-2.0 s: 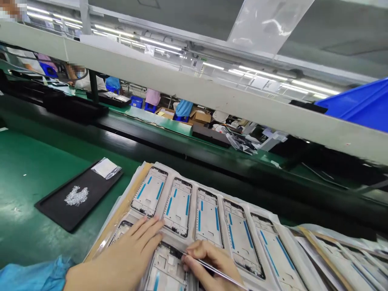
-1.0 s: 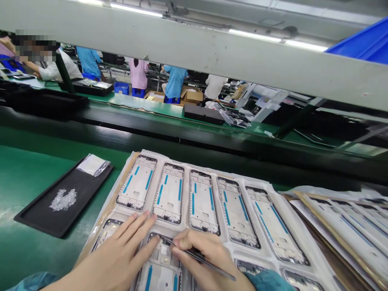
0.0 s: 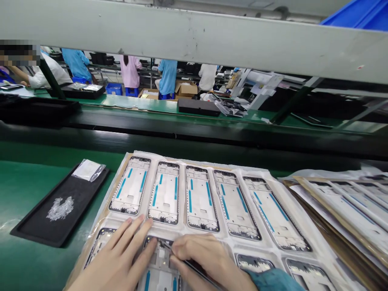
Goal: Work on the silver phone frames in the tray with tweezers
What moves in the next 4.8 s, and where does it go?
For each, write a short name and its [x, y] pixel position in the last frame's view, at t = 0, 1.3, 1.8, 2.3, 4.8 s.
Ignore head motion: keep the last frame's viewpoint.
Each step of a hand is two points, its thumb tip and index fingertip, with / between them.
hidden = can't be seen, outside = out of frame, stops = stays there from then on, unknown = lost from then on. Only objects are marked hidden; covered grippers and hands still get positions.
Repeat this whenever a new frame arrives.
metal tweezers: [193, 266] hidden hidden hidden [192, 239]
black parts tray: [61, 204] [61, 204] [70, 205] [71, 205] [63, 204]
left hand: [126, 279]/[158, 242] [75, 188]/[86, 182] [52, 198]/[57, 204] [66, 196]/[60, 200] [145, 228]/[141, 230]

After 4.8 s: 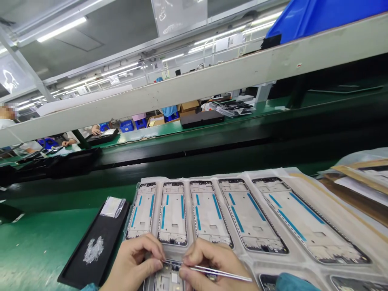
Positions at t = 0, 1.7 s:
metal tweezers: [209, 271] [262, 213]
left hand: [161, 262]/[159, 265] outside
right hand: [179, 269]/[192, 279] [220, 211]/[230, 221]

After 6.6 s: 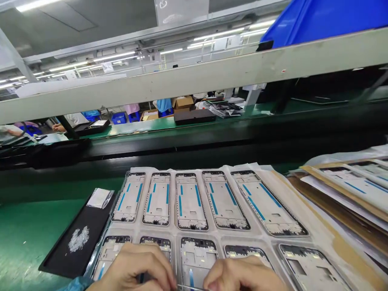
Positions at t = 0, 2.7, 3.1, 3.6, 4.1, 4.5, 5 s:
metal tweezers: hidden [262, 278] [277, 199] [318, 194] [334, 255] [304, 260] [299, 257]
silver phone frame: [247, 259] hidden [257, 278] outside outside outside outside
left hand: outside [169, 272]/[170, 240] outside outside [240, 276]/[245, 257] [237, 281]/[239, 245] [235, 277]/[241, 249]

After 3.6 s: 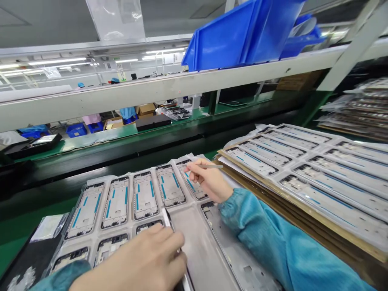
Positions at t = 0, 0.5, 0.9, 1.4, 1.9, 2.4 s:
metal tweezers: [206, 167] [213, 200] [206, 210] [204, 209] [206, 212] [206, 213]
silver phone frame: [177, 252] [200, 262] stops
left hand: [190, 270]/[180, 267] [174, 238]/[178, 223] [176, 244]/[177, 217] [175, 242]/[180, 220] [182, 245]/[181, 216] [178, 242]/[180, 217]
right hand: [186, 167]/[191, 173] [189, 208]/[201, 206] [187, 216]/[195, 219] [186, 215]/[196, 216] [186, 217]/[197, 220] [186, 217]/[195, 220]

